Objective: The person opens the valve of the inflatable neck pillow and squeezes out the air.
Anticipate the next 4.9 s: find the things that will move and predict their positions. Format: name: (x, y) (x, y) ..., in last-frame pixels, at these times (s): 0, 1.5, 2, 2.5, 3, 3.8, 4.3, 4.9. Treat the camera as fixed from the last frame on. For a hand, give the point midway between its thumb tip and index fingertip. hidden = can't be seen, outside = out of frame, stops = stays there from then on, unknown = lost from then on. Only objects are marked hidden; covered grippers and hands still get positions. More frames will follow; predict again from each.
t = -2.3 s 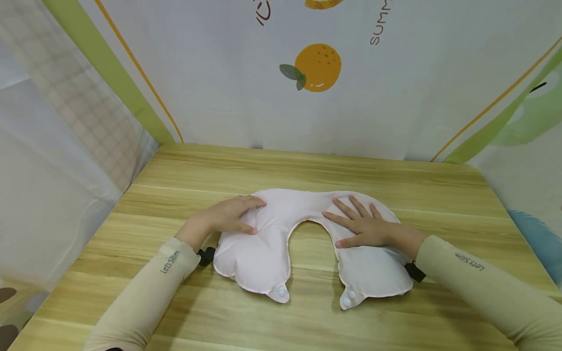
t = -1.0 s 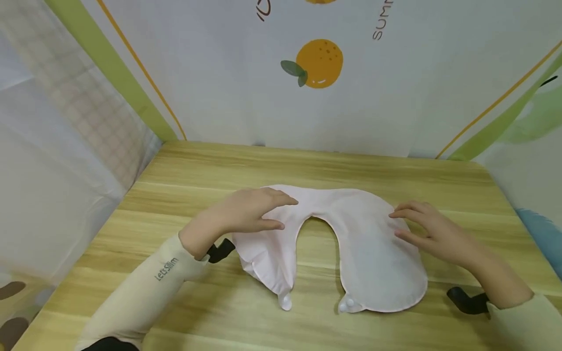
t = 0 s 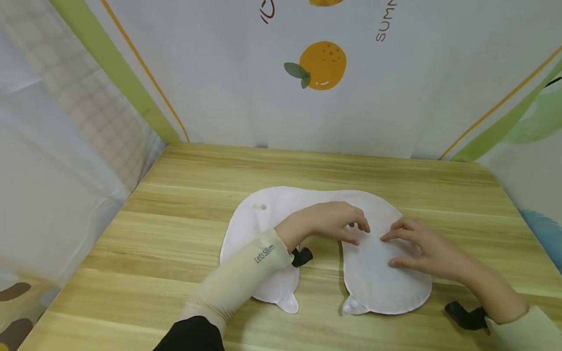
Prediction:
left hand: (358, 239) (350, 249) (361, 238) (352, 233) (360, 236) (348, 231) (344, 226) (337, 219)
right hand: (382, 255) (376, 252) (373, 233) (372, 229) (372, 227) (371, 225) (366, 223) (364, 222)

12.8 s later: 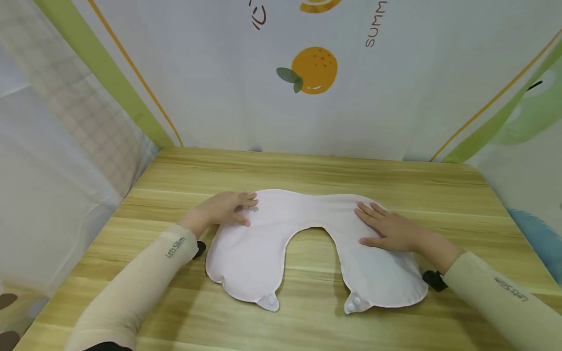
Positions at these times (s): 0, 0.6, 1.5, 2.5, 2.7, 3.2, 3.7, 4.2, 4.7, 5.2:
left hand: (250, 214) (235, 214) (219, 217) (229, 259) (231, 267) (236, 278) (232, 279) (235, 280) (241, 282) (239, 267)

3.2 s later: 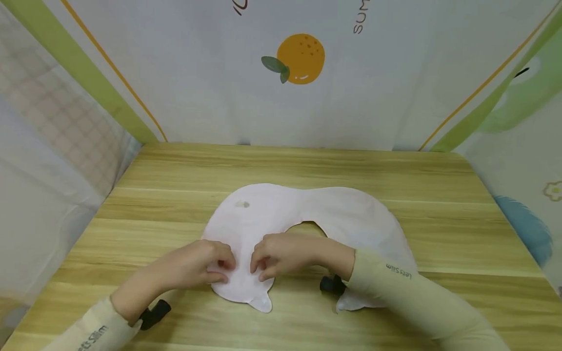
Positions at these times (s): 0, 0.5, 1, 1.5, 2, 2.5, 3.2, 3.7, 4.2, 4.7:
left hand: (225, 278) (221, 280) (224, 281) (230, 282) (228, 266) (225, 255) (229, 249) (229, 239) (234, 225) (228, 232)
right hand: (253, 278) (250, 287) (253, 261) (252, 255) (252, 246) (254, 237) (252, 226) (250, 213) (249, 211) (256, 211)

